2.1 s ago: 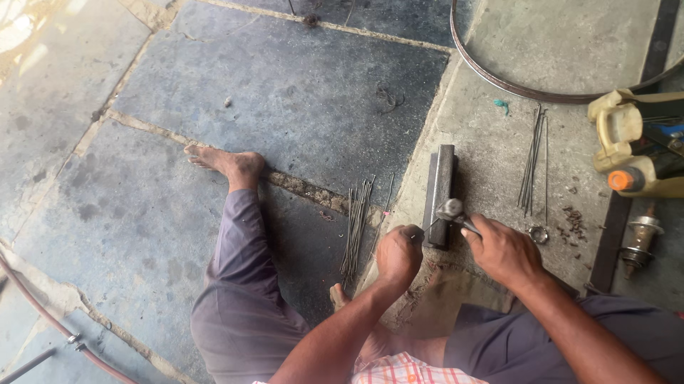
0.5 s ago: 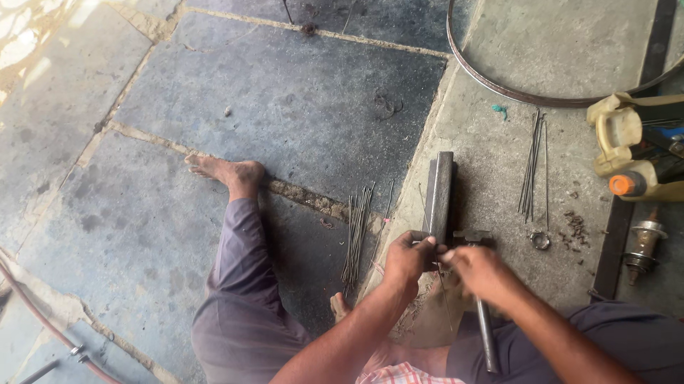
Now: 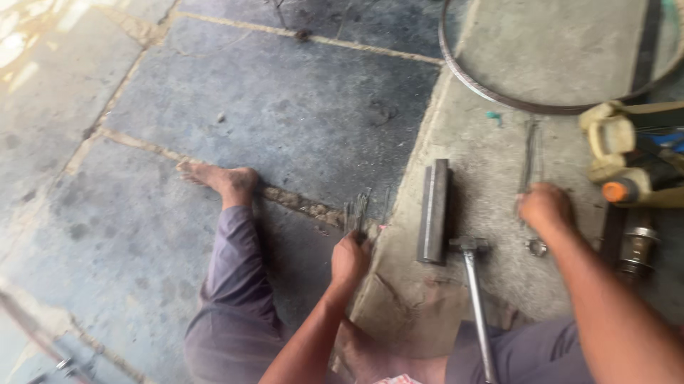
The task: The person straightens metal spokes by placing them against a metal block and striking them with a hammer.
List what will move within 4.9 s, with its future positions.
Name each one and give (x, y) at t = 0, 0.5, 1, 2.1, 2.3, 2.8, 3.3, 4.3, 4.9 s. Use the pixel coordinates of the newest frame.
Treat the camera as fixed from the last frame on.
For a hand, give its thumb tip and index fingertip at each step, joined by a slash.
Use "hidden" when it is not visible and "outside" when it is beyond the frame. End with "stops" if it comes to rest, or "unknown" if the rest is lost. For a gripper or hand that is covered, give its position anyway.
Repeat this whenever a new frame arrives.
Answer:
steel hammer: (474, 290) (474, 290) (474, 290) (486, 260) (473, 232) (454, 225) (457, 220) (458, 221) (453, 225)
thin metal spoke: hidden hidden (346, 237) (425, 232) (420, 232) (410, 230) stops
left hand: (370, 241)/(364, 239) (368, 257)/(367, 257) (358, 260)/(356, 257) (392, 267)/(396, 266) (388, 262)/(393, 259) (382, 255)/(385, 257) (380, 255)/(384, 258) (369, 256)/(380, 249) (372, 254)/(379, 247)
right hand: (520, 201)/(527, 198) (464, 239)/(467, 235) (423, 285)/(424, 269) (471, 247)/(474, 249) (462, 231)/(473, 229) (453, 234)/(461, 220) (457, 228)/(464, 216) (460, 231)/(466, 223) (456, 236)/(462, 225)

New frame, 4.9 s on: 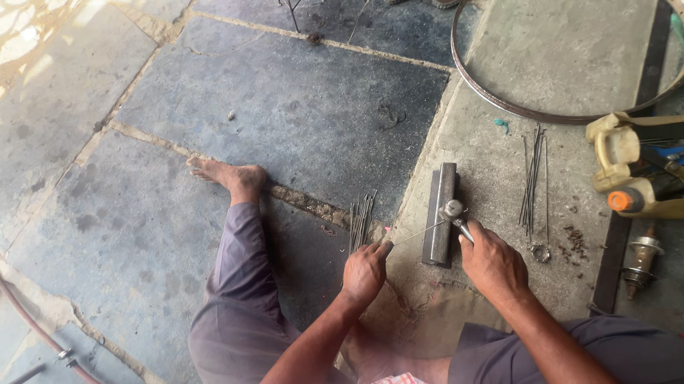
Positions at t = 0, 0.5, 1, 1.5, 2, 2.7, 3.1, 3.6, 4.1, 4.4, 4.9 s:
steel hammer: (464, 227) (462, 230) (464, 226) (490, 222) (472, 224) (464, 227) (469, 221) (470, 219) (462, 227) (466, 223) (487, 225)
left hand: (380, 254)/(388, 248) (380, 255)/(388, 247) (378, 255)/(386, 247) (383, 256)/(382, 263) (374, 250)/(378, 257) (376, 249)/(380, 251) (375, 251)/(380, 248) (378, 252)/(381, 238) (376, 251)/(377, 245) (376, 253)/(377, 248) (419, 274)/(421, 277)
right hand: (465, 240)/(471, 229) (464, 238)/(470, 225) (468, 237)/(474, 226) (486, 231)/(492, 233) (469, 235)/(474, 230) (466, 236)/(472, 229) (466, 233)/(474, 219) (468, 228)/(475, 219) (467, 236)/(474, 223) (468, 231)/(474, 217) (479, 231)/(486, 234)

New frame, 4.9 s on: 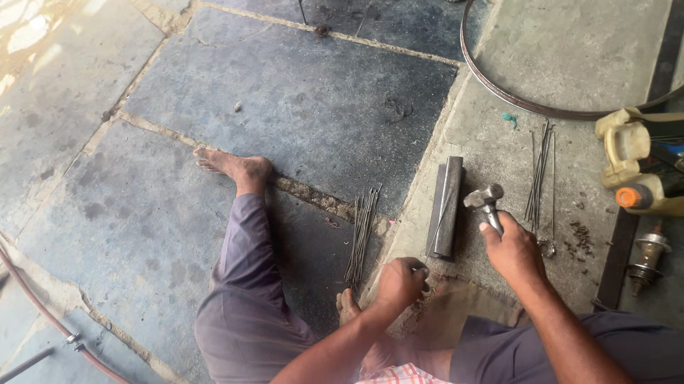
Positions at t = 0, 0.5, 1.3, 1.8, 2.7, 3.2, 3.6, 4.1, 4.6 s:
steel hammer: (494, 220) (490, 220) (476, 215) (468, 217) (477, 198) (473, 202) (466, 218) (472, 214) (473, 221)
left hand: (423, 268)/(426, 272) (445, 265)/(446, 270) (444, 267)/(446, 270) (445, 267)/(445, 273) (445, 270)/(447, 275) (443, 270)/(447, 277) (441, 264)/(446, 273) (440, 277)/(441, 278) (441, 270)/(441, 273)
right hand: (486, 226)/(493, 228) (483, 226)/(490, 223) (476, 224)/(483, 216) (473, 231)/(478, 227) (473, 207)/(479, 203) (471, 211)/(479, 204) (468, 230)/(475, 222) stops

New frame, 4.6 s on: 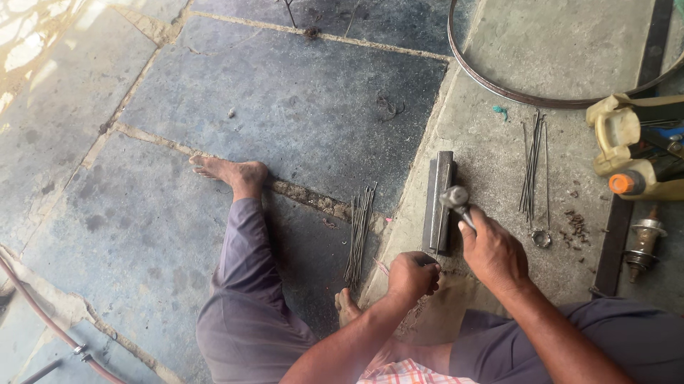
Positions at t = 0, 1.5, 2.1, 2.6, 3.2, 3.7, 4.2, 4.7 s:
steel hammer: (466, 215) (458, 226) (466, 169) (498, 236) (481, 267) (483, 262) (490, 235) (460, 217)
thin metal spoke: (439, 222) (440, 205) (440, 206) (438, 211) (447, 213) (440, 224) (430, 210) (437, 216)
left hand: (437, 265)/(437, 268) (436, 258)/(437, 259) (438, 258)/(438, 259) (441, 256)/(443, 256) (401, 243)/(416, 248) (438, 272)/(439, 279) (441, 261)/(441, 263) (436, 262)/(437, 269)
right hand: (464, 224)/(470, 211) (466, 239)/(465, 220) (471, 182)/(477, 179) (481, 214)/(478, 220) (452, 229)/(442, 221) (467, 227)/(474, 208) (476, 221)/(486, 221) (463, 227)/(472, 227)

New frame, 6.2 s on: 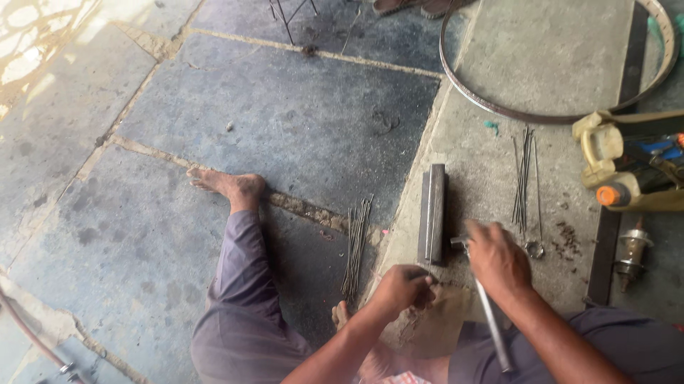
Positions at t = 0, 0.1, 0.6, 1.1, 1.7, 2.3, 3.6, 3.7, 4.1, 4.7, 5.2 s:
steel hammer: (482, 292) (482, 292) (482, 292) (482, 292) (482, 292) (482, 292) (482, 292) (482, 292) (482, 292) (461, 274) (470, 266)
thin metal spoke: (432, 233) (441, 232) (539, 182) hidden hidden hidden hidden hidden hidden hidden hidden
thin metal spoke: hidden hidden hidden hidden hidden (342, 246) (379, 264) (396, 264) (420, 238) (420, 220) (417, 212)
left hand: (428, 277)/(434, 282) (430, 282)/(435, 287) (368, 248)/(377, 257) (342, 263)/(341, 265) (347, 237)/(345, 237) (335, 237)/(337, 240) (354, 246)/(351, 244) (372, 255)/(367, 254) (407, 296)/(413, 294) (415, 263)/(422, 271) (418, 261)/(422, 270)
right hand: (470, 240)/(475, 231) (460, 251)/(455, 234) (529, 182)/(538, 180) (506, 185)/(520, 175) (484, 233)/(492, 224) (301, 326)/(301, 303) (404, 279)/(402, 247) (398, 273)/(395, 244) (429, 244)/(415, 238) (447, 256)/(456, 263) (455, 246)/(456, 252)

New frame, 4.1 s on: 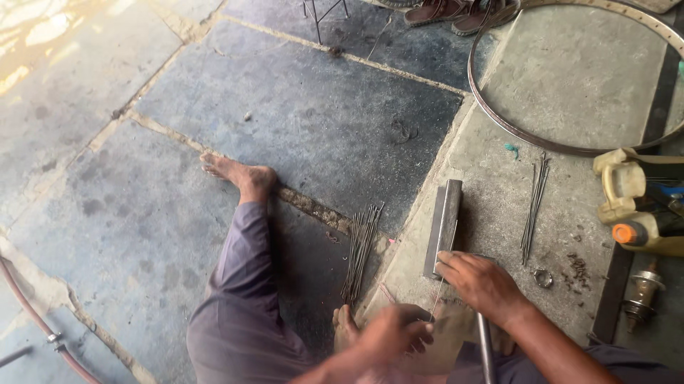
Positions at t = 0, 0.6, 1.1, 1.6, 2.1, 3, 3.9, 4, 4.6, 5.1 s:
steel hammer: (483, 320) (480, 309) (492, 303) (497, 258) (484, 218) (471, 235) (468, 218) (467, 220) (487, 306) (490, 282)
thin metal spoke: (446, 267) (445, 245) (443, 237) (452, 239) (451, 237) (447, 238) (447, 236) (447, 234) (447, 239) (446, 240)
left hand: (425, 326)/(431, 324) (434, 289)/(441, 299) stops
right hand: (453, 274)/(440, 265) (467, 286)/(475, 295) (477, 278)/(477, 283) (484, 250)/(495, 248) (480, 228)/(488, 218) (473, 250)/(481, 231) (473, 231)/(480, 214) (474, 228)/(482, 213) (480, 266)/(491, 262) (477, 266)/(489, 273)

